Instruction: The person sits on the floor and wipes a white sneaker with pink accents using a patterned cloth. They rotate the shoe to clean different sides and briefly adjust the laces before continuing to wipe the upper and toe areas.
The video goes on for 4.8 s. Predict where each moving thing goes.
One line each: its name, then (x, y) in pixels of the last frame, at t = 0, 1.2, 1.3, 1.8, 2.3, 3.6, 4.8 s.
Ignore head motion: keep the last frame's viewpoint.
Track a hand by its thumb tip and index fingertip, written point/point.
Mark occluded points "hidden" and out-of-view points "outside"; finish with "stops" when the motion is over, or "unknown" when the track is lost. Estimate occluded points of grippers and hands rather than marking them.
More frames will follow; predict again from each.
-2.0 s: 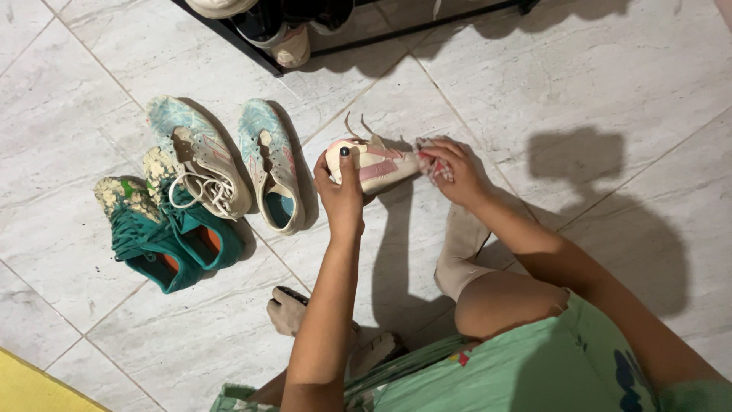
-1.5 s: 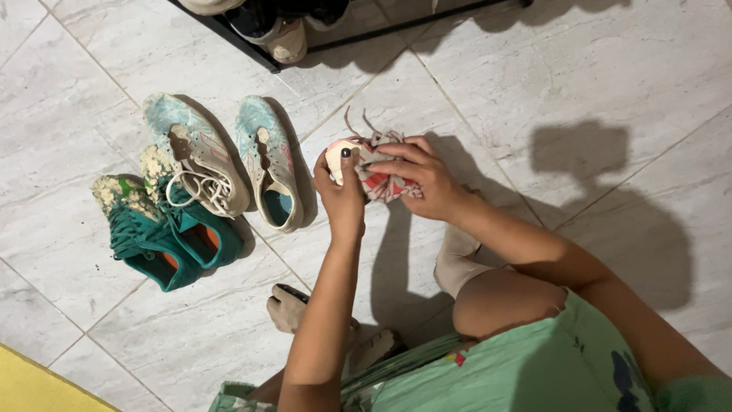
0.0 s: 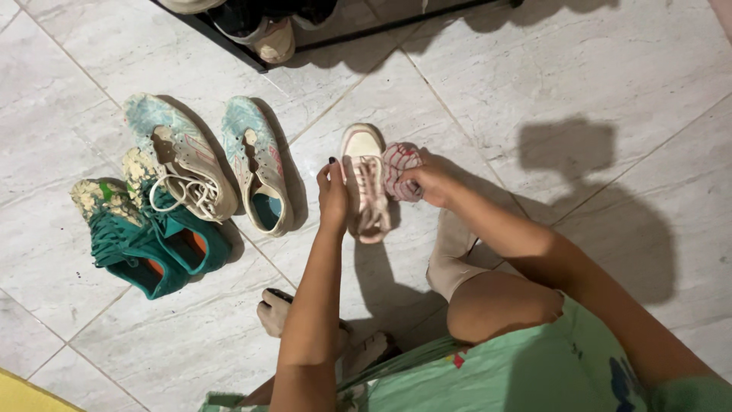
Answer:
white sneaker with pink accents: (366, 185) (368, 146) (362, 152) (355, 157) (366, 159) (352, 190) (339, 192)
red and grey patterned cloth: (401, 171) (411, 116) (392, 131) (382, 157) (398, 121) (369, 164) (363, 174)
left hand: (334, 165)/(333, 167) (386, 173)/(351, 123) (385, 172)/(350, 122) (373, 175)/(344, 126) (386, 184)/(355, 133) (357, 203)/(352, 171) (350, 202)/(345, 159)
right hand: (402, 178)/(397, 158) (418, 134)/(407, 96) (394, 147)/(379, 118) (391, 176)/(373, 152) (399, 136)/(396, 95) (384, 177)/(359, 162) (366, 190)/(350, 174)

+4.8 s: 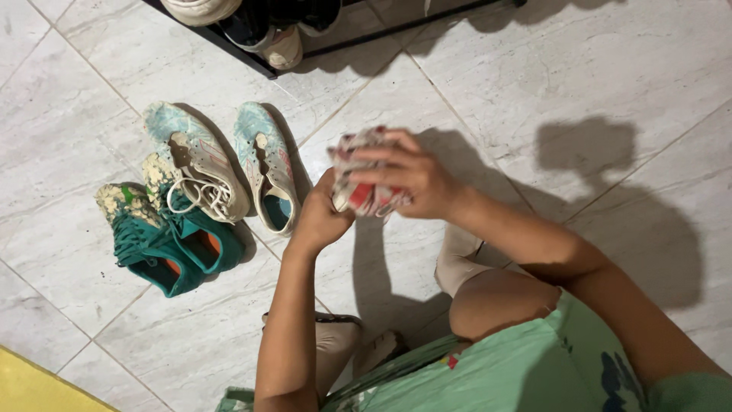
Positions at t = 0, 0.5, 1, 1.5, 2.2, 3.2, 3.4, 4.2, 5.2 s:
white sneaker with pink accents: (345, 195) (369, 194) (376, 175) (372, 149) (366, 164) (362, 152) (356, 154) (367, 154) (362, 151)
red and grey patterned cloth: (368, 176) (378, 170) (414, 148) (366, 181) (422, 126) (431, 128) (396, 130) (414, 141) (396, 158)
left hand: (357, 204)/(352, 162) (379, 213)/(357, 174) (374, 202)/(351, 167) (334, 179)/(345, 169) (347, 172)/(342, 152) (316, 149)/(324, 134) (314, 152)/(325, 140) (329, 152)/(335, 138) (327, 153)/(332, 143)
right hand: (372, 192)/(356, 177) (387, 187)/(370, 167) (420, 158)/(401, 134) (367, 190)/(347, 180) (425, 140)/(412, 105) (440, 145)/(424, 110) (401, 150)/(388, 116) (426, 160)/(403, 133) (403, 174)/(387, 159)

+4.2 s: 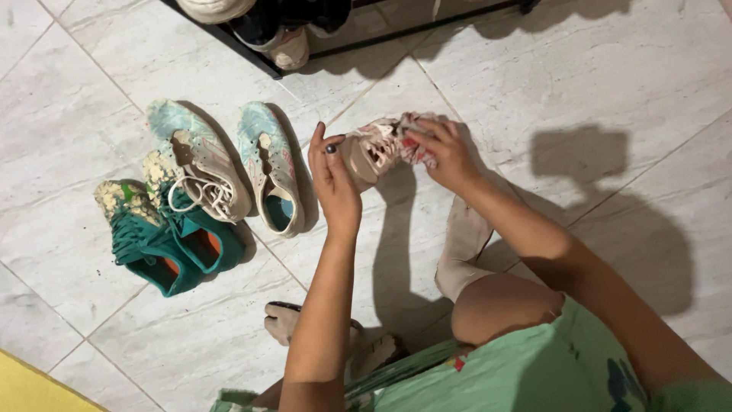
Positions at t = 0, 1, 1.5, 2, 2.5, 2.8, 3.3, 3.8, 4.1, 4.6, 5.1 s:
white sneaker with pink accents: (369, 152) (365, 149) (364, 130) (360, 143) (364, 141) (358, 142) (353, 138) (356, 142) (358, 141) (358, 137) (359, 128)
red and grey patterned cloth: (415, 140) (398, 157) (370, 161) (399, 159) (400, 145) (388, 163) (410, 146) (389, 165) (400, 161) (393, 167) (374, 171)
left hand: (331, 149)/(337, 136) (329, 151)/(334, 141) (330, 150)/(336, 142) (322, 152)/(328, 143) (346, 150)/(346, 142) (325, 151)/(326, 145) (313, 150)/(313, 147) (324, 151)/(326, 145) (336, 147)/(323, 146) (328, 143)/(320, 141) (332, 150)/(325, 142)
right hand: (427, 159)/(405, 131) (404, 172)/(389, 157) (382, 177)/(361, 155) (408, 180)/(390, 158) (401, 160)/(393, 130) (392, 182)/(379, 156) (419, 166)/(404, 137) (392, 180)/(375, 152) (406, 178)/(389, 153) (392, 180)/(385, 155) (381, 191)/(366, 164)

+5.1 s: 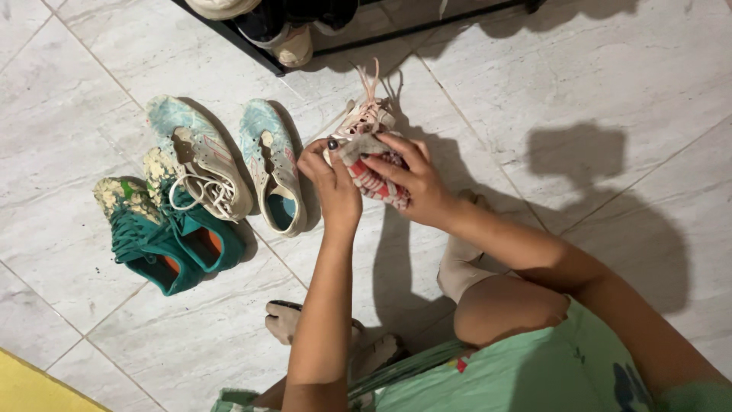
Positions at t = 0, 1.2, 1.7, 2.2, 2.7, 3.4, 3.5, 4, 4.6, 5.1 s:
white sneaker with pink accents: (360, 128) (382, 194) (383, 197) (381, 188) (372, 159) (350, 156) (361, 170) (349, 171) (360, 185) (356, 170)
red and grey patterned cloth: (375, 172) (423, 138) (391, 175) (411, 162) (423, 165) (377, 163) (388, 161) (399, 161) (373, 161) (402, 151)
left hand: (333, 150)/(326, 142) (385, 193)/(351, 168) (382, 193)/(348, 166) (337, 160)/(332, 148) (375, 160)/(343, 137) (337, 158)/(346, 140) (335, 159)/(343, 143) (362, 175)/(319, 151) (393, 195)/(342, 147) (359, 162)/(329, 148)
right hand: (381, 192)/(367, 165) (431, 149)/(422, 122) (404, 188)/(389, 155) (410, 172)/(406, 149) (430, 170)/(405, 133) (386, 176)/(366, 162) (396, 175)/(375, 155) (417, 175)/(391, 150) (385, 183)/(362, 161) (413, 165)/(391, 133)

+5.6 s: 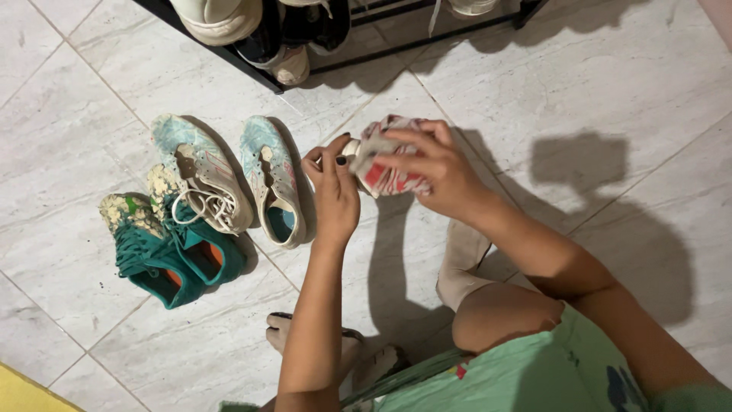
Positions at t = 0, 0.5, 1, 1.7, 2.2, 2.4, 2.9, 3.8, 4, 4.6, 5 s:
white sneaker with pink accents: (356, 154) (368, 158) (370, 157) (382, 152) (377, 149) (388, 144) (378, 141) (367, 142) (372, 147) (361, 151) (365, 153)
red and grey patterned cloth: (389, 160) (430, 137) (405, 139) (442, 113) (400, 147) (412, 153) (427, 140) (410, 165) (431, 155) (397, 172) (408, 169)
left hand: (343, 157)/(343, 136) (336, 158)/(336, 139) (353, 163)/(350, 138) (358, 165)/(357, 139) (370, 160)/(362, 135) (371, 161)/(362, 136) (372, 152)/(350, 136) (373, 161)/(334, 137) (380, 166)/(343, 134) (376, 175)/(342, 142) (374, 174)/(340, 144)
right hand: (404, 178)/(380, 156) (440, 153)/(418, 120) (420, 168)/(388, 139) (450, 131)/(439, 90) (408, 169)/(397, 135) (410, 169)/(413, 145) (429, 151)/(430, 114) (418, 183)/(408, 155) (434, 162)/(429, 138) (398, 178)/(392, 152) (412, 184)/(409, 166)

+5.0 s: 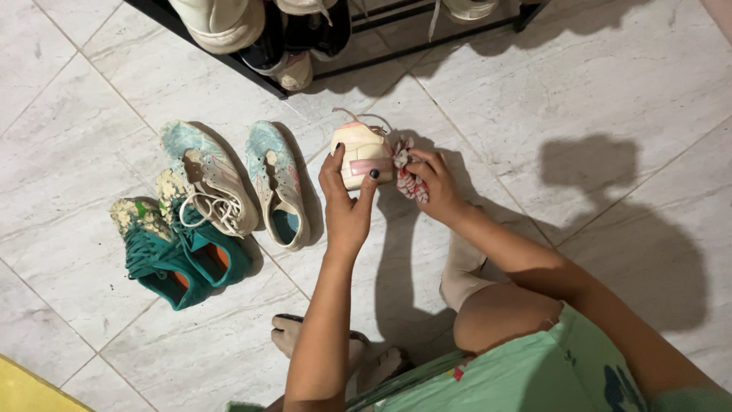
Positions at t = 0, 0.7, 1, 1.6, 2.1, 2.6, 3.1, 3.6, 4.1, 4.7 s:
white sneaker with pink accents: (364, 154) (365, 150) (377, 163) (370, 156) (362, 157) (365, 159) (356, 159) (358, 165) (349, 174) (373, 171)
red and grey patterned cloth: (408, 169) (389, 161) (402, 152) (416, 152) (401, 177) (430, 159) (393, 181) (413, 176) (383, 184) (422, 172)
left hand: (373, 175)/(339, 146) (398, 193)/(352, 149) (396, 187)/(349, 143) (380, 181)/(347, 142) (372, 178)/(335, 142) (367, 177)/(330, 142) (366, 177)/(329, 143) (358, 183)/(321, 154) (373, 199)/(321, 153) (389, 192)/(340, 147)
right hand: (413, 185)/(409, 167) (405, 185)/(379, 159) (418, 169)/(395, 136) (421, 166)/(411, 128) (406, 188)/(399, 165) (433, 173)/(430, 143) (397, 190)/(386, 164) (419, 189)/(411, 162) (392, 192)/(382, 166) (428, 185)/(418, 153)

